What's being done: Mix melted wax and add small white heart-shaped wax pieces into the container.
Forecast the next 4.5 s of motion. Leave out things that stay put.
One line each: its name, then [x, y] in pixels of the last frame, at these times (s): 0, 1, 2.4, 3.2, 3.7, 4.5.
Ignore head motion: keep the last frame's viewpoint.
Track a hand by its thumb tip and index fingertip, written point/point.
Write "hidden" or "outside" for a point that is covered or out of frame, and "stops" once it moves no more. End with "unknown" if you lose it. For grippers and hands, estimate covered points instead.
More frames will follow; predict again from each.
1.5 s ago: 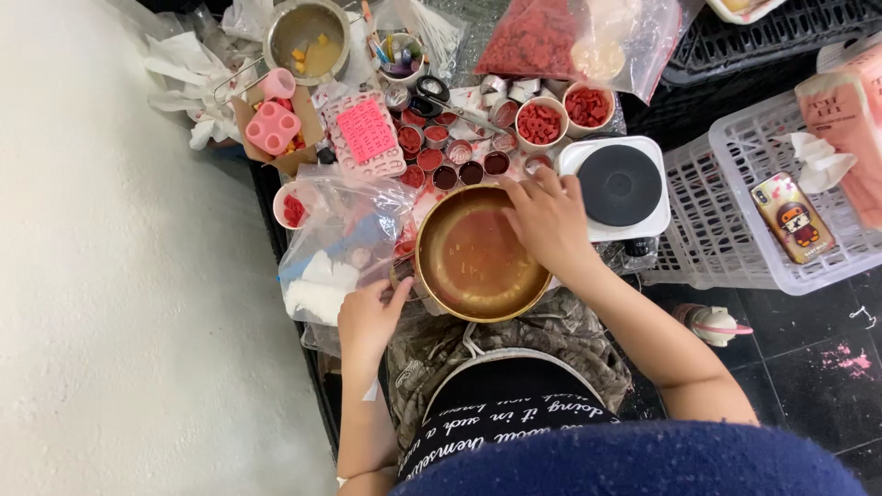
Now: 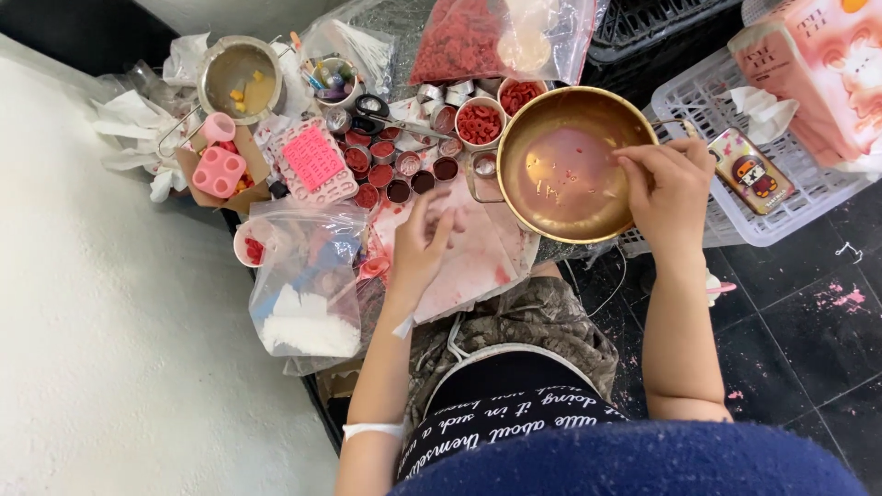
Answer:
clear zip bag of white wax: [309, 282] [309, 282] [270, 299] [253, 306] [248, 307] [284, 276]
blue silicone spatula: [328, 255] [328, 255] [328, 255] [311, 262] [332, 221] [708, 158]
left hand: [452, 212]/[449, 189] [385, 288]/[371, 274] [290, 334]/[262, 343] [286, 338]/[260, 342] [290, 331]/[265, 339] [427, 234]/[408, 209]
right hand: [625, 164]/[620, 161] [617, 180]/[594, 141] [398, 287]/[373, 285] [307, 277]/[293, 268] [347, 219]/[335, 206] [660, 156]/[663, 145]

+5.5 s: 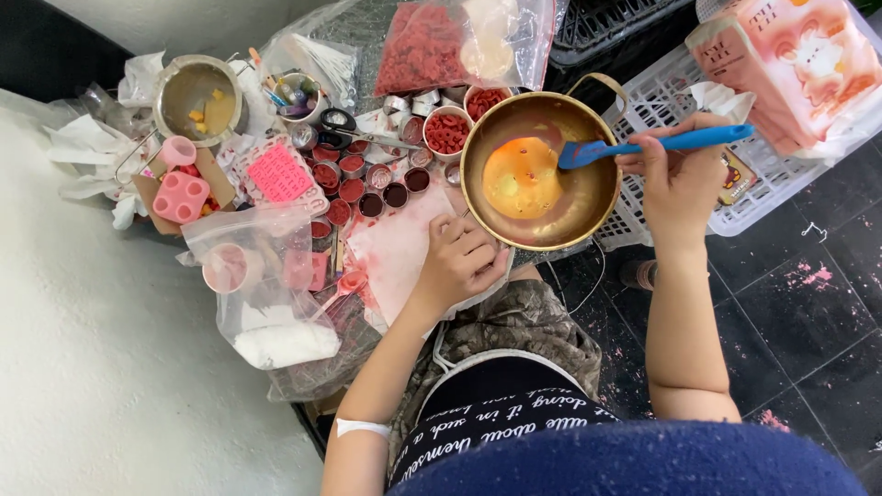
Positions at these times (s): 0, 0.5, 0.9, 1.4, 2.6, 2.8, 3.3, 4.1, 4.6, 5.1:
blue silicone spatula: [655, 145] [655, 154] [649, 139] [650, 138] [629, 116] [597, 116] [613, 100] [540, 145] [553, 173] [583, 181]
right hand: [649, 137]/[673, 135] [646, 134]/[671, 140] [642, 131]/[679, 124] [648, 123]/[681, 122] [626, 107]/[650, 101] [593, 111]/[614, 96] [605, 92]/[623, 80] [538, 151]/[533, 144] [560, 159]/[550, 172] [577, 180]/[574, 184]

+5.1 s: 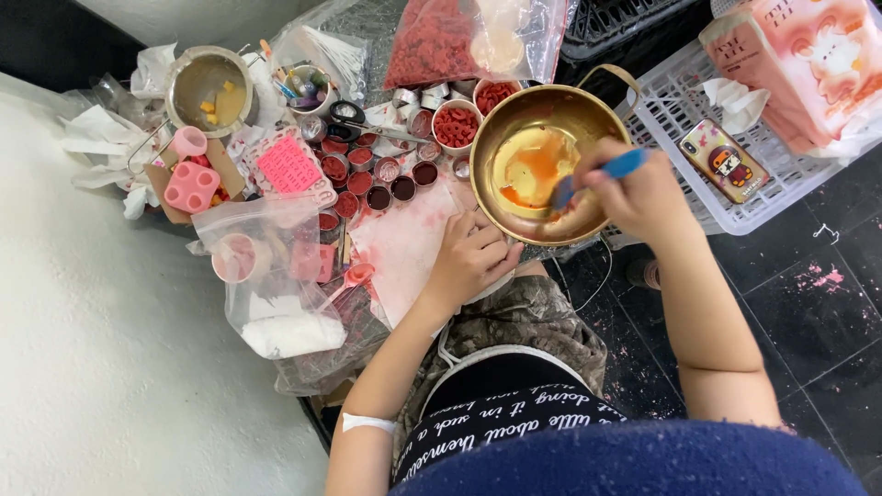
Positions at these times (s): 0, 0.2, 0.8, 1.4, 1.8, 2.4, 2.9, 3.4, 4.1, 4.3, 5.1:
blue silicone spatula: [597, 176] [625, 166] [628, 196] [641, 159] [663, 143] [656, 118] [661, 174] [660, 147] [628, 209] [602, 227] [646, 194]
right hand: [589, 175]/[586, 179] [627, 155]/[616, 160] [623, 185]/[623, 195] [693, 134]/[644, 156] [653, 135]/[674, 128] [654, 111]/[668, 110] [657, 166]/[671, 160] [659, 137]/[670, 132] [626, 201]/[641, 199] [592, 215]/[609, 214] [645, 191]/[660, 179]

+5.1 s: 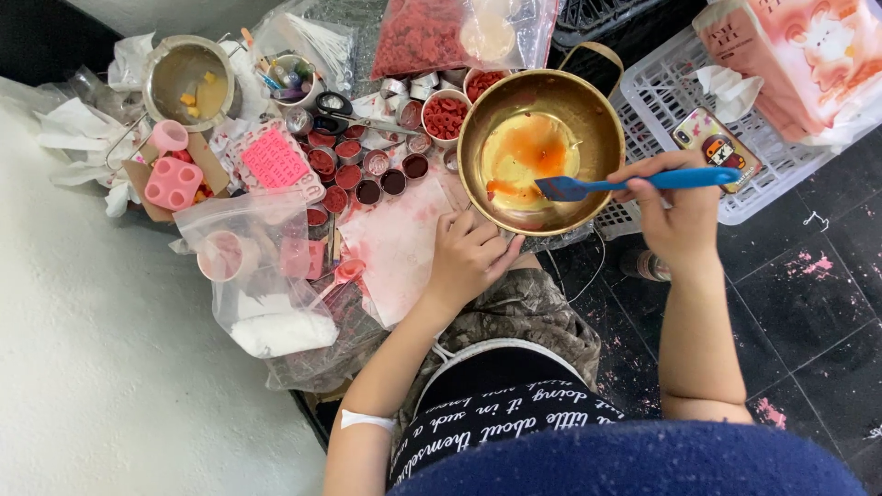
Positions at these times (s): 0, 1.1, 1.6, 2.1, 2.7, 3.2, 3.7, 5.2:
blue silicone spatula: [637, 183] [565, 227] [564, 206] [581, 223] [620, 202] [657, 113] [620, 108] [591, 94]
left hand: [518, 240]/[502, 248] [521, 245]/[505, 253] [524, 247]/[506, 257] [521, 245]/[504, 253] [520, 243]/[501, 253] [517, 243]/[501, 247] [520, 243]/[495, 258] [516, 249]/[491, 263]
right hand: [636, 180]/[651, 168] [562, 215]/[576, 215] [571, 198]/[581, 196] [590, 217]/[590, 223] [630, 187]/[620, 204] [652, 109]/[669, 99] [619, 102]/[631, 93] [595, 87]/[601, 73]

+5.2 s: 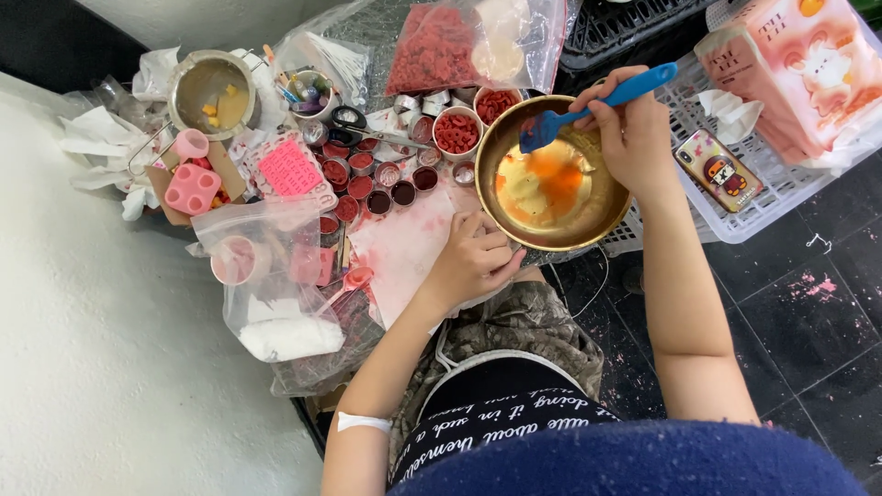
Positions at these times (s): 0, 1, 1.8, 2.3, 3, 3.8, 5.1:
blue silicone spatula: [597, 106] [610, 223] [663, 179] [634, 147] [575, 131] [552, 134] [631, 154]
right hand: [601, 100]/[606, 87] [615, 218]/[602, 217] [739, 154]/[675, 178] [639, 140]/[644, 135] [576, 125]/[577, 120] [547, 135]/[543, 130] [659, 131]/[637, 147]

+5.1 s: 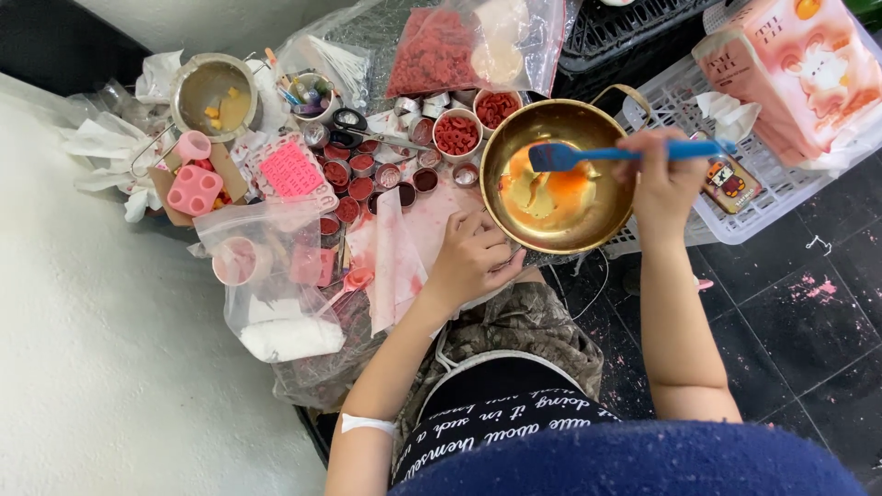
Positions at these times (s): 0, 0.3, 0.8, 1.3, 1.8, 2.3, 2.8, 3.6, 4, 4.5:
blue silicone spatula: [630, 154] [599, 128] [584, 125] [603, 118] [585, 132] [587, 133] [588, 134] [590, 154] [584, 176] [633, 187]
right hand: [658, 131]/[636, 147] [607, 120]/[599, 115] [595, 114]/[590, 111] [617, 106]/[609, 104] [596, 120]/[588, 119] [594, 125]/[584, 126] [600, 128]/[586, 132] [622, 147]/[587, 152] [604, 167]/[578, 176] [662, 172]/[619, 193]

